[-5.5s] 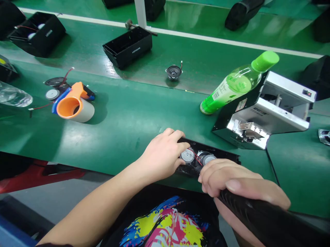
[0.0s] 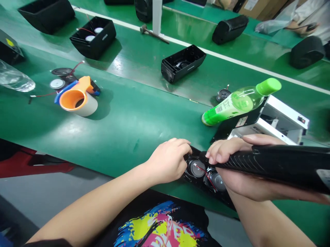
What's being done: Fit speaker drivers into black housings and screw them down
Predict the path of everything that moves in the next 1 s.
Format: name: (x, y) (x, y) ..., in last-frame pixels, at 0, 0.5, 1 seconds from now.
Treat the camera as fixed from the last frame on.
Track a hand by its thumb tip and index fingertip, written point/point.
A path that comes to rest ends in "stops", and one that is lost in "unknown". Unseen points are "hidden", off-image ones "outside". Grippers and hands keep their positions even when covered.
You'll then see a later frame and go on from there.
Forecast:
black electric screwdriver: (273, 165) (271, 171) (272, 192)
right hand: outside/(252, 139) (276, 196)/(252, 133) (272, 179)/(278, 161)

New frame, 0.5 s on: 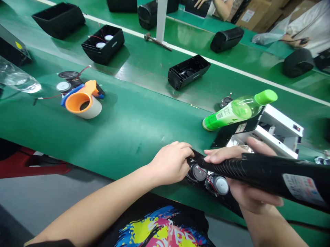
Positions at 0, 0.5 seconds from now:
black electric screwdriver: (271, 176) (272, 196)
black speaker housing with two drivers: (210, 181) (205, 175)
right hand: (275, 200)/(253, 140) (272, 184)/(277, 168)

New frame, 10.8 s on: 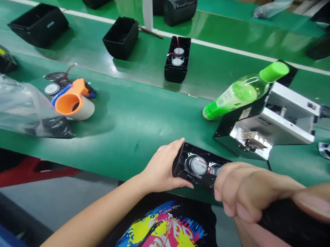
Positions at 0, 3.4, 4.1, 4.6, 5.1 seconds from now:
black speaker housing with two drivers: (205, 169) (203, 167) (204, 171) (210, 175) (218, 175)
left hand: (194, 192)/(186, 138) (189, 187)/(189, 139) (189, 189)/(190, 140) (182, 181)/(185, 142) (189, 194)/(183, 134)

